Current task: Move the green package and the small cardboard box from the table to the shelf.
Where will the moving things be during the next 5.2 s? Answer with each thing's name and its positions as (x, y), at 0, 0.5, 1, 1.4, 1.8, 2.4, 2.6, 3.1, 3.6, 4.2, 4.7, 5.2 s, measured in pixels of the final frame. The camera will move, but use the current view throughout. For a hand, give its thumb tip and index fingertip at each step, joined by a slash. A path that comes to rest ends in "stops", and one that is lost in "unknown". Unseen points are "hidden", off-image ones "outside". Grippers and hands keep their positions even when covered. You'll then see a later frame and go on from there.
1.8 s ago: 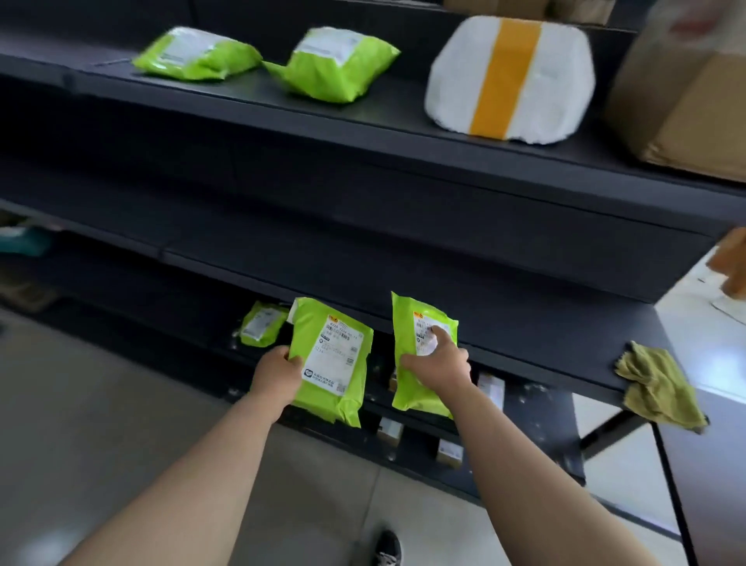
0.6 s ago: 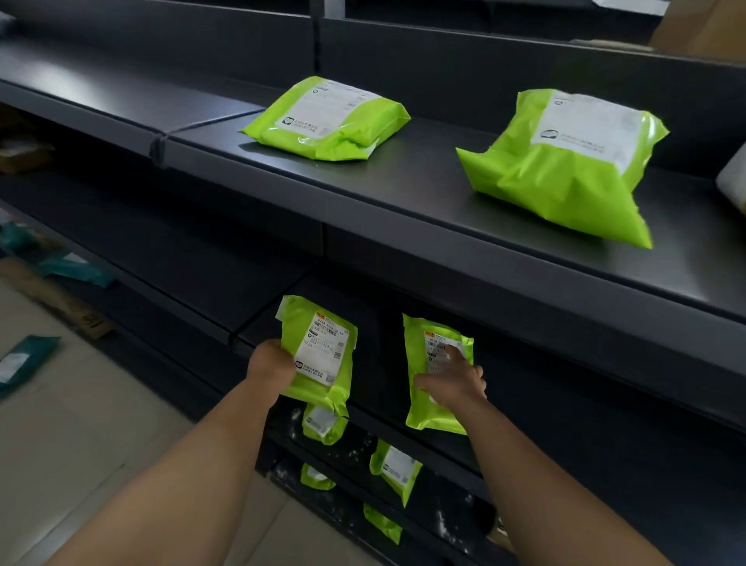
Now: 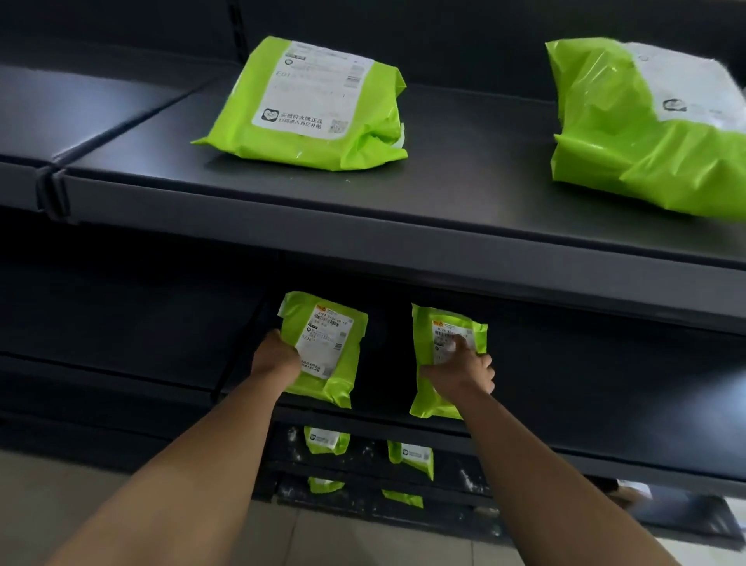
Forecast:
green mailer package: (449, 359) (450, 361) (465, 362) (456, 358) (452, 358) stops
left hand: (288, 349)/(288, 342) (347, 370)/(313, 319) (354, 369)/(327, 318) (354, 369)/(325, 319) (359, 364)/(328, 317) (489, 377)/(482, 374) (575, 419)/(568, 423) outside outside outside outside outside
right hand: (418, 369)/(451, 344) (416, 369)/(455, 341) (438, 376)/(467, 343) (429, 373)/(461, 339) (433, 369)/(468, 338) (588, 437)/(592, 424) (696, 512)/(695, 495) outside outside unknown

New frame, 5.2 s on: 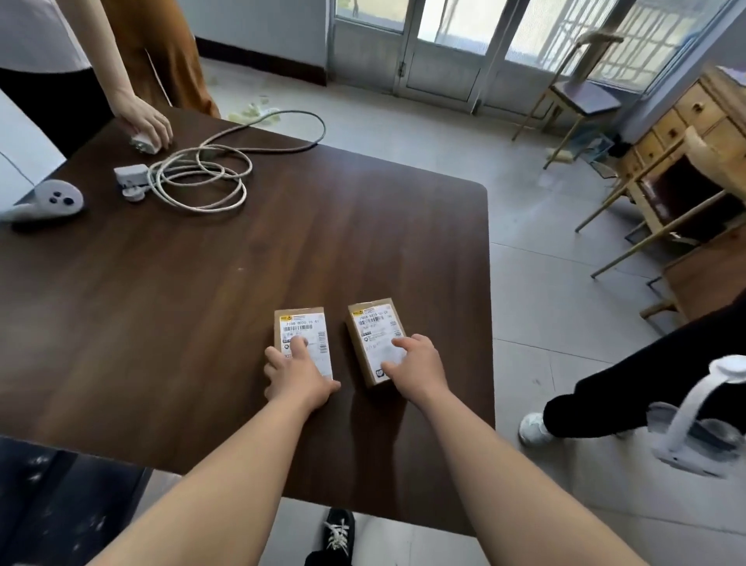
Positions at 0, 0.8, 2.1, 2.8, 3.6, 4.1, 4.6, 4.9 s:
small cardboard box: (303, 344) (289, 355) outside hidden hidden hidden hidden hidden
small cardboard box: (377, 340) (370, 338) outside outside outside outside outside outside
left hand: (339, 379)/(304, 344) (314, 390)/(269, 354) outside unknown
right hand: (385, 361)/(397, 337) (356, 374)/(382, 338) outside unknown

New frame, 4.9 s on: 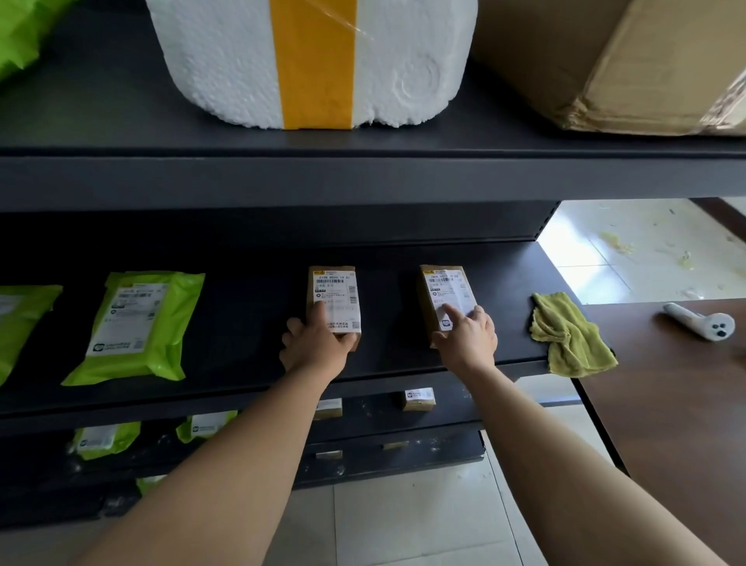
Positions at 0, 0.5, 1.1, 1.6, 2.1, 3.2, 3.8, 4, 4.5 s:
small green mailer package: (105, 439) (105, 439) (105, 439) (105, 439) (105, 439) (106, 417) (115, 428) (120, 427) (120, 455)
small green mailer package: (206, 425) (206, 425) (206, 425) (206, 425) (206, 425) (206, 425) (194, 406) (200, 406) (201, 437)
left hand: (352, 331)/(319, 303) (351, 334)/(315, 310) (230, 474)/(229, 487) outside outside/(4, 534) (110, 433)/(96, 427) (120, 434)/(106, 438) (124, 433)/(111, 436) (119, 464)/(106, 462)
right hand: (436, 330)/(444, 306) (445, 330)/(457, 301) (365, 417)/(363, 393) (181, 509)/(191, 479) (127, 498)/(140, 478) (135, 418)/(135, 406) (190, 415)/(211, 394) (192, 424)/(213, 399) (193, 460)/(217, 429)

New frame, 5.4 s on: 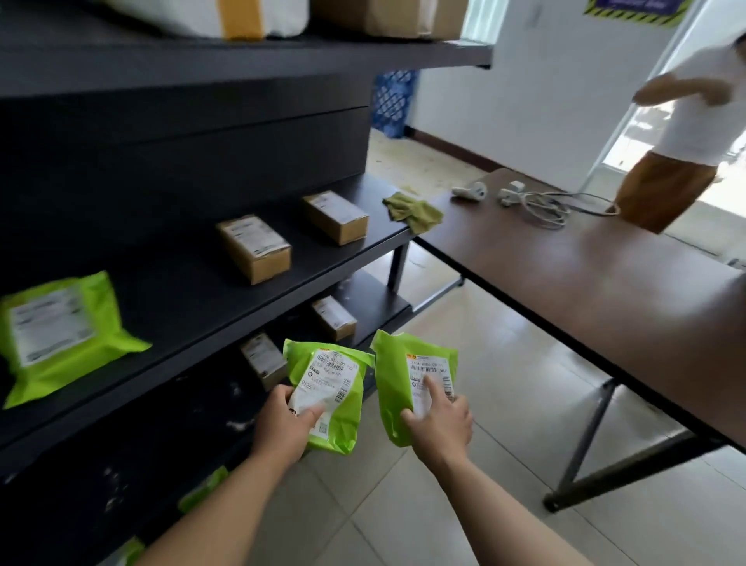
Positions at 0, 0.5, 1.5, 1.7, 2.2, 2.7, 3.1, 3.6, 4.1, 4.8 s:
small green mailer package: (326, 391) (482, 310) (577, 244) (574, 244) (554, 257) stops
small green mailer package: (415, 383) (558, 335) (653, 292) (645, 288) (611, 295) stops
left hand: (321, 408)/(303, 398) (476, 321)/(458, 312) (571, 245)/(558, 240) (566, 245)/(555, 240) (547, 255)/(534, 253) (547, 258)/(532, 251) (536, 236)/(518, 233) (483, 245)/(474, 249) (403, 300)/(407, 297) (305, 358)/(296, 358)
right hand: (405, 408)/(427, 373) (558, 348)/(579, 326) (649, 286)/(675, 281) (640, 280)/(665, 276) (609, 287)/(629, 282) (601, 280)/(620, 277) (581, 246)/(583, 241) (523, 235)/(516, 230) (444, 274)/(434, 271) (354, 331)/(350, 332)

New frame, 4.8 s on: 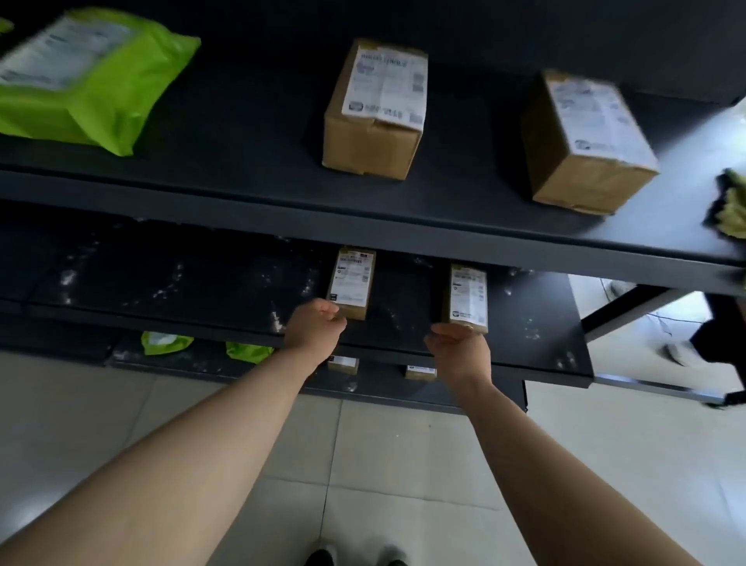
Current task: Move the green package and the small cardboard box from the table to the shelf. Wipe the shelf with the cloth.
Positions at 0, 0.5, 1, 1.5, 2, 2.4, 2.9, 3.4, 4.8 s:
small cardboard box: (351, 281) (352, 277) (362, 280) (402, 317) (553, 371) outside hidden hidden hidden
small cardboard box: (466, 299) (464, 292) (464, 296) (488, 335) (682, 454) outside hidden hidden hidden
left hand: (343, 318)/(338, 308) (375, 304)/(352, 283) (377, 303)/(355, 283) (412, 351)/(391, 316) (564, 419)/(540, 356) outside unknown
right hand: (433, 340)/(430, 336) (438, 309)/(450, 294) (442, 313)/(459, 290) (464, 349)/(488, 323) (638, 470)/(705, 434) outside unknown

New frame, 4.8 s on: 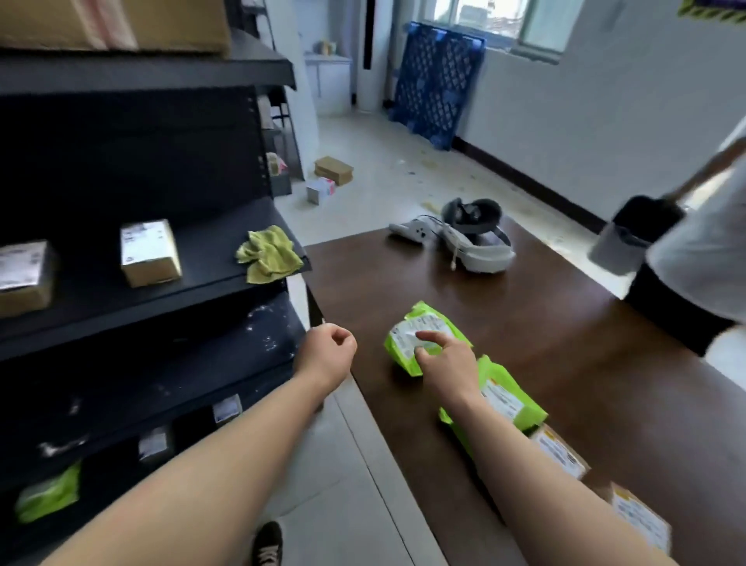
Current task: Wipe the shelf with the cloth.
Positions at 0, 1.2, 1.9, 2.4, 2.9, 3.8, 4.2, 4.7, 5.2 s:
yellow-green cloth: (269, 253) (264, 252) (293, 255) (225, 303) (35, 394) outside outside outside outside
left hand: (351, 337)/(354, 342) (216, 275)/(215, 265) (213, 276)/(211, 266) (177, 292)/(177, 291) outside outside outside outside outside
right hand: (419, 351)/(416, 337) (260, 267)/(258, 249) (311, 260)/(293, 251) (247, 289)/(215, 291) (60, 373)/(41, 366) outside outside outside outside

